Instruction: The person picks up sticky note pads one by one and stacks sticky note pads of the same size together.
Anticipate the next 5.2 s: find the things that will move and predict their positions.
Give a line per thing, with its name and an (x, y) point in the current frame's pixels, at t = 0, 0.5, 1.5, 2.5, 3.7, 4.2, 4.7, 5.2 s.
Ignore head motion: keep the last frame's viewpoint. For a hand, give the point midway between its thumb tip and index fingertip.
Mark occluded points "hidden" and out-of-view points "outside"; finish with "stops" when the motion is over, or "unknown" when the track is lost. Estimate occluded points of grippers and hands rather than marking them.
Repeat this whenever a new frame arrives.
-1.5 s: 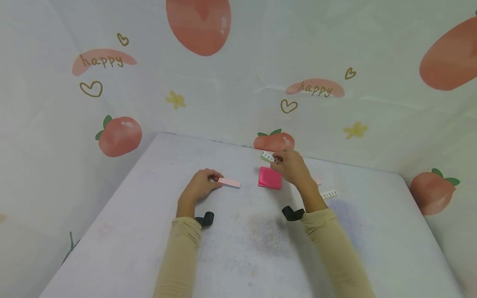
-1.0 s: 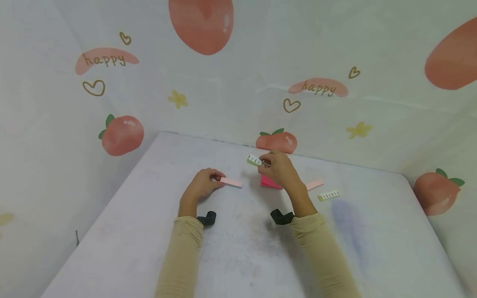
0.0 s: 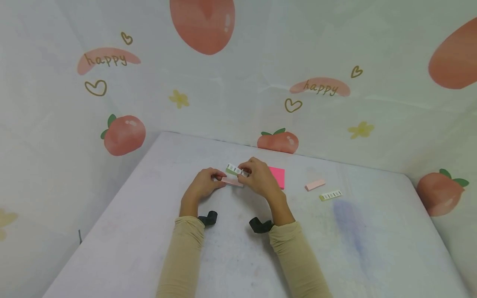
narrow green sticky note pad with white label: (236, 171) (232, 175) (230, 176) (230, 170) (231, 174) (232, 178) stops
right hand: (236, 174) (233, 179) (229, 181) (233, 170) (233, 177) (233, 182) stops

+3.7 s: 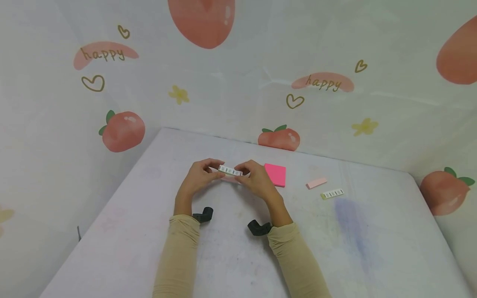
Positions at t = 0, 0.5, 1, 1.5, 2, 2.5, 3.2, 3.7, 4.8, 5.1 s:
left hand: (221, 169) (221, 174) (222, 176) stops
right hand: (233, 175) (233, 179) (234, 181) (234, 182) (235, 181) (239, 165) (254, 161) (271, 162) (306, 174) (311, 178)

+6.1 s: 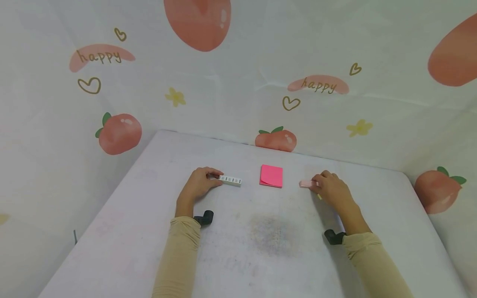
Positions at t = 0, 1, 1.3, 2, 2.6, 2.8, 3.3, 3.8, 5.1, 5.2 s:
narrow light pink sticky note pad: (309, 184) (300, 173) (294, 171) (276, 168) (256, 168) (249, 169) (236, 169) (232, 172) (230, 170) (230, 168)
right hand: (312, 187) (305, 178) (298, 176) (278, 174) (259, 171) (251, 172) (237, 174) (233, 176) (229, 172) (229, 171)

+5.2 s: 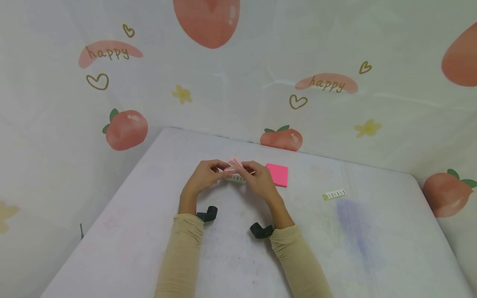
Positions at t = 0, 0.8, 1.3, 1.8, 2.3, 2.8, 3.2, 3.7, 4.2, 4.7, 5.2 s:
right hand: (235, 169) (236, 167) (237, 170) (237, 176) (237, 179) (237, 180) (237, 180) (237, 179) (240, 166) (247, 166) unknown

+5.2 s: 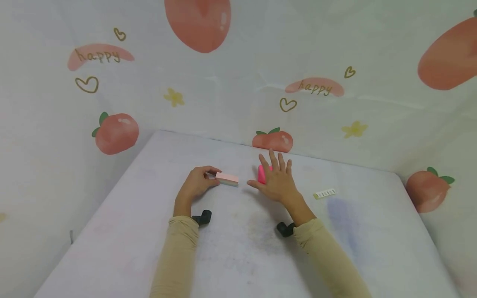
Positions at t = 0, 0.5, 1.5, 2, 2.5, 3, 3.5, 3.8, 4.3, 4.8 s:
narrow yellow sticky note pad with white label: (324, 194) (324, 194) (324, 194) (324, 194) (324, 193) (323, 195) (322, 193) (318, 190) (311, 183) (299, 179)

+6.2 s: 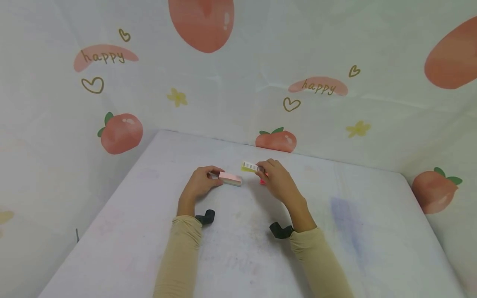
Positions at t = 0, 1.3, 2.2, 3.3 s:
narrow yellow sticky note pad with white label: (253, 168) (233, 172) (232, 170) (232, 165)
right hand: (255, 171) (235, 176) (233, 173) (234, 168)

